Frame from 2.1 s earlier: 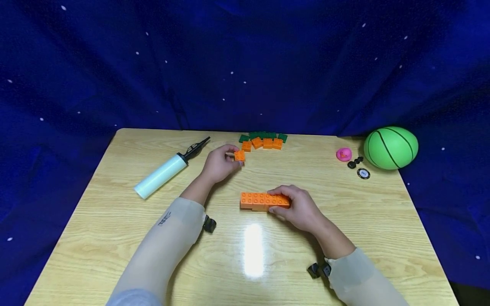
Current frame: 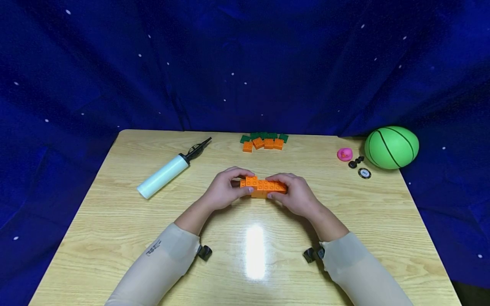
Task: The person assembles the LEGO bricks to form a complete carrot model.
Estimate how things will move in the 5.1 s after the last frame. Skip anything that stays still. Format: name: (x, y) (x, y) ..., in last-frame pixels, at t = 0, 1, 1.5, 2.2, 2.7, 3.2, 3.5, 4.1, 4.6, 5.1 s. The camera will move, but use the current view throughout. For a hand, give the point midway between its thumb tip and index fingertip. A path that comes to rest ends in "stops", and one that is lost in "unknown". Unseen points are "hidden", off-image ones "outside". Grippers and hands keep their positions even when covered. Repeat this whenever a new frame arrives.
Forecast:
left hand: (257, 181) (257, 182) (257, 182) (255, 180) (250, 166) (247, 156) (247, 151) (250, 147) (252, 147) (252, 151)
right hand: (269, 186) (269, 186) (269, 186) (269, 186) (269, 186) (273, 187) (277, 190) stops

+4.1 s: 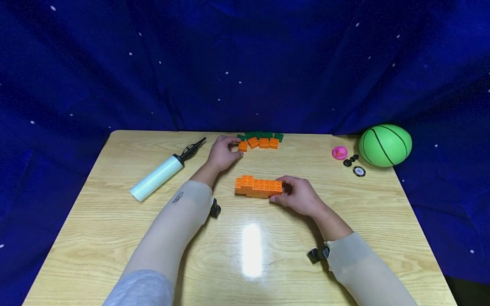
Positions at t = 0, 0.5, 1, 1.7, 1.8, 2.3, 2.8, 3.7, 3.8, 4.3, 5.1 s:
small orange LEGO brick: (243, 146) (243, 146) (244, 151) (244, 157) (244, 157) (244, 157) (243, 159) (257, 177) (258, 178) (258, 180) (257, 182)
left hand: (245, 147) (247, 146) (248, 151) (249, 157) (248, 157) (248, 156) (248, 159) (262, 177) (262, 177) (262, 180) (262, 182)

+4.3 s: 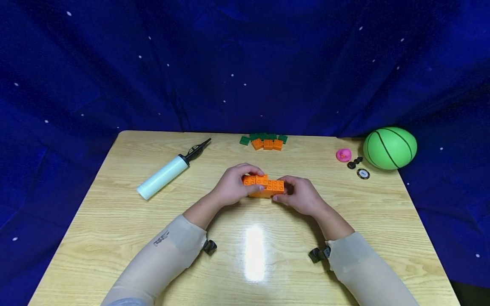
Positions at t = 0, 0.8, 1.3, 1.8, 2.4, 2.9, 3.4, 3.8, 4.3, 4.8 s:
left hand: (266, 180) (265, 182) (265, 183) (265, 183) (266, 181) (265, 181) (251, 183) (246, 184) stops
right hand: (276, 189) (276, 190) (276, 189) (276, 189) (275, 189) (276, 190) (275, 190) (275, 190) (280, 187) (286, 184)

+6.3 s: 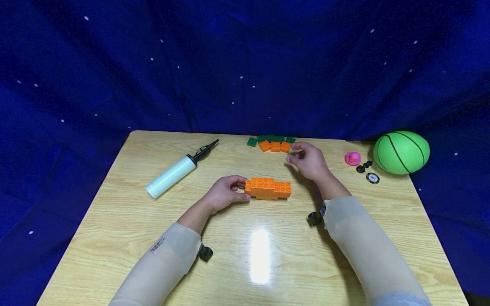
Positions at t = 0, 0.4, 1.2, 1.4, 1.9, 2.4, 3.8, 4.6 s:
small orange LEGO brick: (286, 147) (286, 147) (286, 147) (286, 147) (287, 149) (288, 155) (286, 167) (283, 179)
right hand: (290, 152) (290, 148) (287, 147) (287, 147) (289, 150) (290, 154) (286, 166) (283, 178)

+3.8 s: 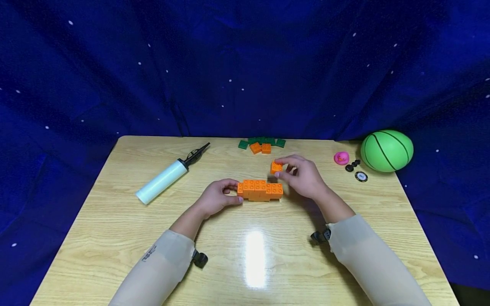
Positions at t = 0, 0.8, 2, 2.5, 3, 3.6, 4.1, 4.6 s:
small orange LEGO brick: (276, 167) (274, 179) (272, 185) stops
right hand: (277, 167) (275, 179) (272, 184) (272, 185) (272, 186) (271, 186) (271, 185) (276, 171)

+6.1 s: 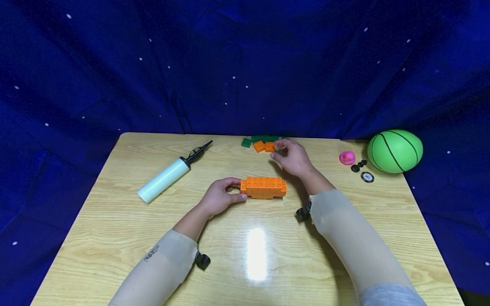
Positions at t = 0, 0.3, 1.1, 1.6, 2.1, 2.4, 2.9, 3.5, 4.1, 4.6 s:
small orange LEGO brick: (270, 147) (270, 147) (270, 147) (270, 149) (271, 150) (271, 150) (272, 153) (275, 157) (276, 162) (277, 165)
right hand: (275, 149) (275, 148) (273, 147) (272, 149) (273, 149) (273, 149) (273, 152) (275, 156) (276, 161) (277, 164)

